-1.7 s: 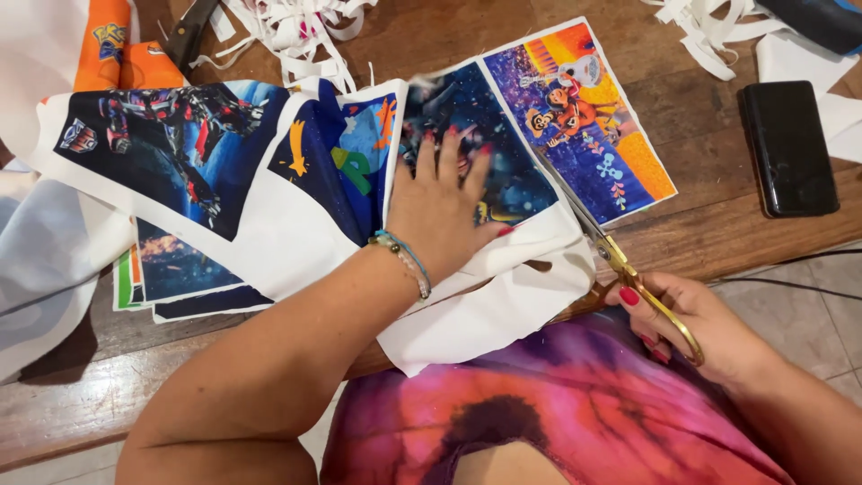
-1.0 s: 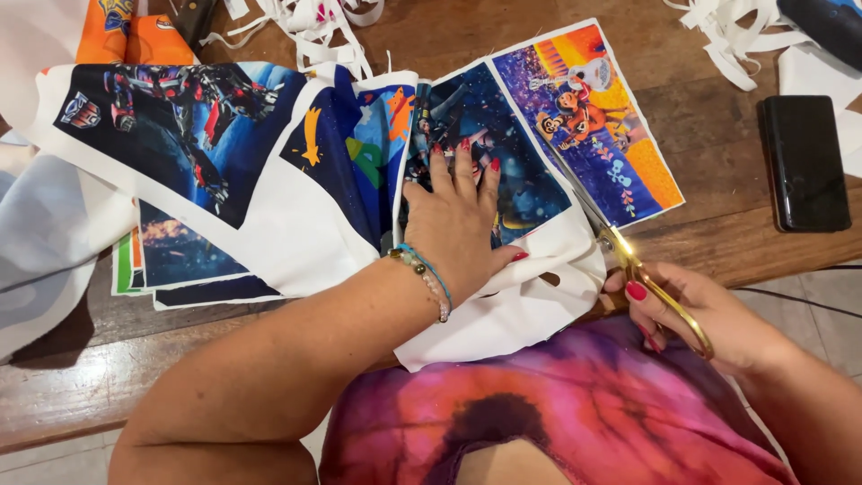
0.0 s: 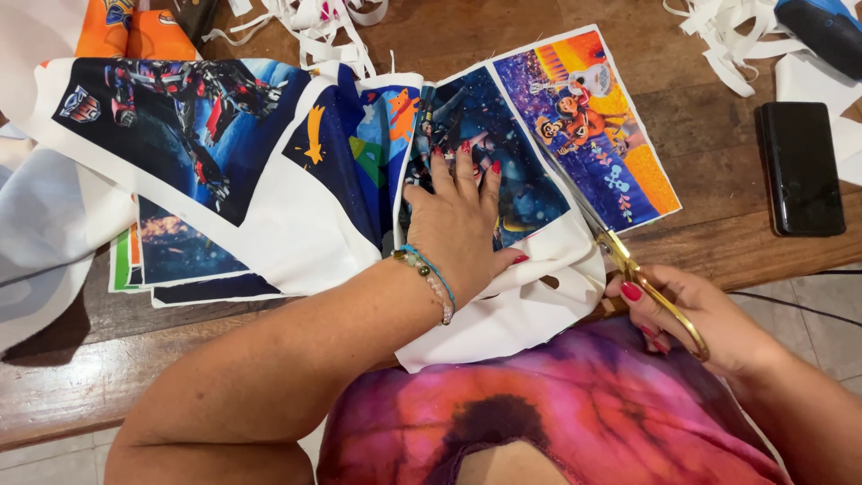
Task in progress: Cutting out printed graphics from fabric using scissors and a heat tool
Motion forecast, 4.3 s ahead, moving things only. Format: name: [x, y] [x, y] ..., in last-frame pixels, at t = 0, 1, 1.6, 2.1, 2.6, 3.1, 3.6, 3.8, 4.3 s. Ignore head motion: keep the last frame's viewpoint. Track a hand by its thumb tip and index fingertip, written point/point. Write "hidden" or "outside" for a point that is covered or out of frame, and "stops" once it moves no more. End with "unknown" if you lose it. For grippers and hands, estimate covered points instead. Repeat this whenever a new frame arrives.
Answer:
gold-handled scissors: [620, 252] [618, 255] [604, 240] [604, 238] [607, 237] [604, 226] [596, 214] stops
right hand: [626, 296]/[609, 294] [629, 296]/[613, 302] [614, 278]/[602, 285] [616, 276]/[602, 283] [617, 275]/[603, 284] [617, 266]/[594, 273] [606, 250]/[596, 259] [610, 254]/[597, 262] [603, 244]/[593, 256]

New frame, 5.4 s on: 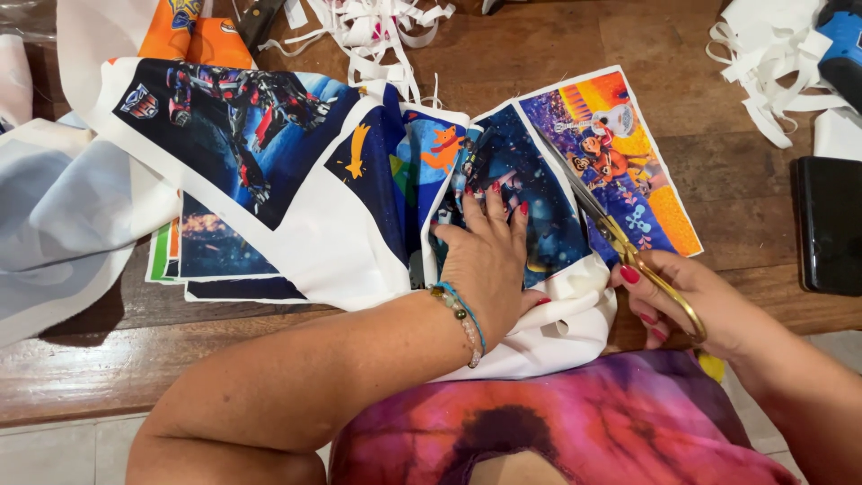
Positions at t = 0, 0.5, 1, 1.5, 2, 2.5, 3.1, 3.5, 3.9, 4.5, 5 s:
gold-handled scissors: [617, 240] [611, 226] [612, 227] [605, 209] [602, 210] [595, 195] [596, 187] [595, 182] [599, 182] [623, 157] [622, 164]
white fabric sheet with printed graphics: [372, 210] [372, 210] [372, 210] [372, 210] [372, 210] [372, 210] [372, 210] [372, 210] [377, 207] [414, 202] [416, 202]
left hand: [549, 295]/[522, 210] [550, 296]/[523, 210] [550, 294]/[522, 210] [550, 296]/[523, 210] [551, 296]/[523, 210] [551, 294]/[523, 209] [552, 296]/[524, 211] [552, 295]/[524, 211] [560, 222]/[517, 172] [541, 90]/[537, 97] [572, 111]/[541, 122]
right hand: [620, 273]/[632, 292] [619, 262]/[628, 280] [619, 263]/[629, 281] [608, 242]/[607, 258] [606, 244]/[621, 261] [603, 228]/[594, 238] [605, 222]/[595, 233] [604, 214]/[597, 225] [608, 215]/[598, 224] [640, 204]/[612, 186] [634, 212]/[613, 181]

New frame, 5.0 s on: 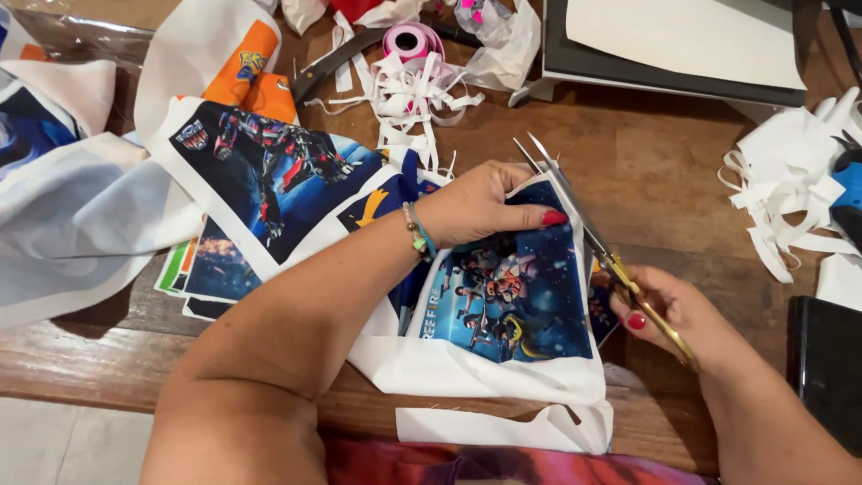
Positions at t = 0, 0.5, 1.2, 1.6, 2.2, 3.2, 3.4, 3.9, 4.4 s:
left hand: [558, 218]/[530, 221] [567, 213]/[566, 222] [556, 184]/[528, 211] [555, 186]/[550, 203] [558, 194]/[555, 212] [558, 214]/[578, 224] [560, 221]/[545, 240] [560, 222]/[584, 229] [559, 223]/[581, 231]
right hand: [619, 316]/[604, 280] [616, 312]/[601, 277] [622, 311]/[604, 282] [623, 312]/[603, 284] [610, 311]/[613, 274] [615, 307]/[626, 265] stops

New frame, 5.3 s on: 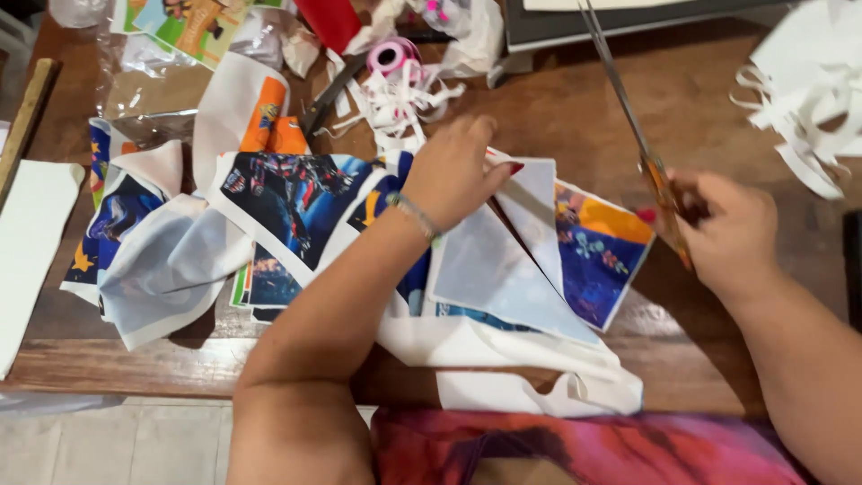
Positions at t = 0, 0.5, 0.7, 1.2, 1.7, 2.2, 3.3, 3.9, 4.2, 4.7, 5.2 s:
gold-handled scissors: [646, 158] [702, 129] [712, 119] [708, 117] [695, 128] [712, 161] [674, 180] [664, 191] [650, 174] [633, 210] [639, 210]
orange and purple cartoon fabric panel: [579, 240] [610, 254] [609, 233] [594, 223] [581, 219] [646, 262] [611, 263] [591, 261] [551, 214] [538, 212] [540, 210]
left hand: [508, 167]/[490, 140] [580, 180]/[577, 179] [558, 195]/[572, 182] [632, 296]/[607, 212] [534, 153]/[488, 119] [626, 221]/[611, 211] [607, 243]/[607, 233] [627, 269]/[631, 231] [580, 199]/[571, 176] [571, 194]/[566, 169] [570, 194]/[570, 162]
right hand: [656, 207]/[665, 176] [678, 173]/[698, 151] [685, 169]/[712, 147] [686, 172]/[707, 147] [678, 187]/[686, 156] [651, 209]/[682, 165] [639, 236]/[652, 195] [619, 245]/[632, 202] [649, 232]/[661, 182] [631, 261]/[629, 215] [631, 255]/[634, 220]

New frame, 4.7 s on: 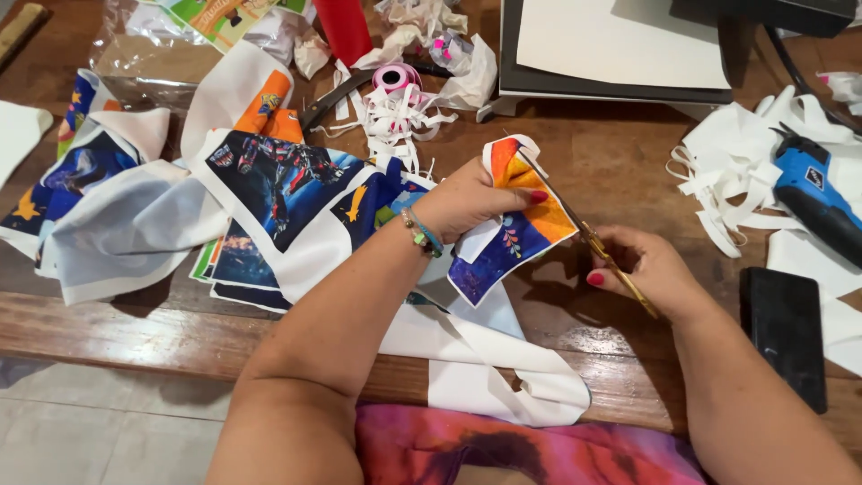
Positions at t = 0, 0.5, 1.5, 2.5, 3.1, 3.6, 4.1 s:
orange and purple cartoon fabric panel: [515, 222] [515, 221] [514, 220] [508, 205] [504, 208] [516, 217] [513, 217]
left hand: [546, 208]/[544, 186] [545, 207]/[547, 183] [541, 193]/[541, 174] [536, 177]/[530, 158] [531, 169]/[522, 154] [548, 188]/[543, 174] [545, 188]/[537, 176]

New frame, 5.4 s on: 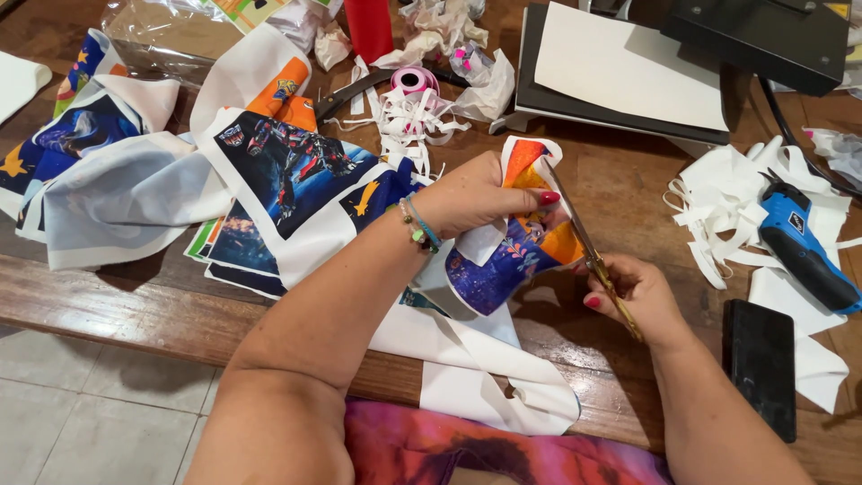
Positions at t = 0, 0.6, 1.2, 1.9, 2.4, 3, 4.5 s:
orange and purple cartoon fabric panel: [520, 232] [516, 228] [506, 217] [513, 222] [514, 227] [522, 229] [533, 215]
left hand: [560, 208]/[565, 195] [557, 206]/[563, 190] [539, 192]/[539, 175] [551, 202]/[549, 191] [552, 202]/[552, 195] [554, 207]/[552, 197] [552, 189]/[555, 174]

